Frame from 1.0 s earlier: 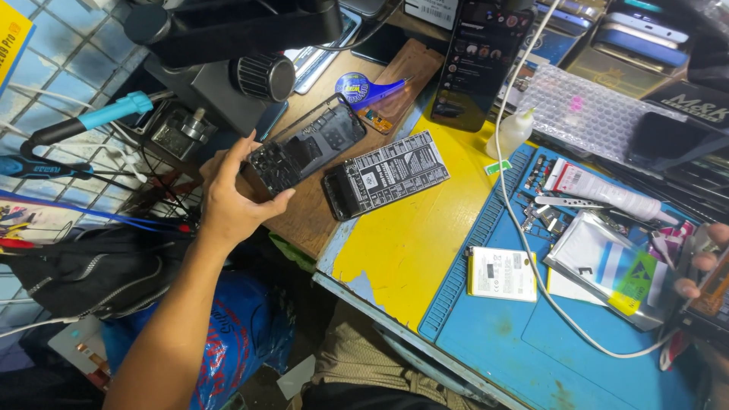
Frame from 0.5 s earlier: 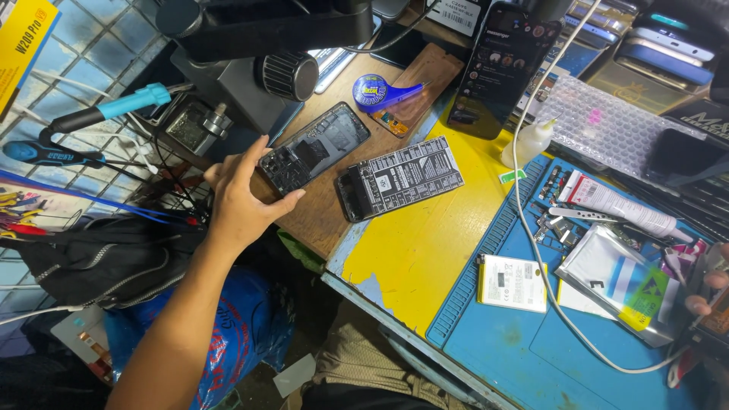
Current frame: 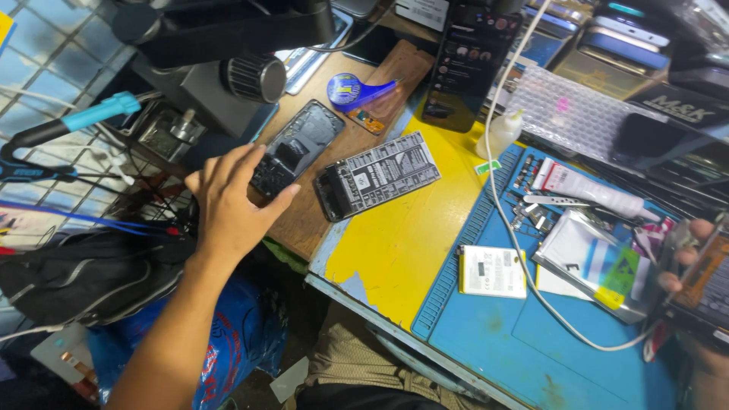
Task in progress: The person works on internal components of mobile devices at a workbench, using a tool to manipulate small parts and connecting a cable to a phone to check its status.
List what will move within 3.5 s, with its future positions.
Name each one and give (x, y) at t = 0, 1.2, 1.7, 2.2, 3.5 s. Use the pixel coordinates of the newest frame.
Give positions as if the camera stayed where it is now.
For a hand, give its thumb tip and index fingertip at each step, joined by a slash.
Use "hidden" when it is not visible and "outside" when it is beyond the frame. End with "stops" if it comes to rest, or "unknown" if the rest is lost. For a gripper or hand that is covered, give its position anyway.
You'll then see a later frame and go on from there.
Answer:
black-and-white printed phone panel: (386, 172) (407, 178) (408, 183) (381, 63) (386, 88)
black phone back cover: (331, 192) (331, 192) (331, 192) (331, 192) (395, 201)
opened phone with exposed battery: (706, 279) outside outside outside (700, 266)
left hand: (301, 191)/(272, 152) (398, 221)/(393, 150) (409, 218)/(404, 155) (395, 101)/(361, 47) (426, 220)/(423, 219)
right hand: outside/(705, 233) outside/(722, 221) outside outside outside/(678, 213)

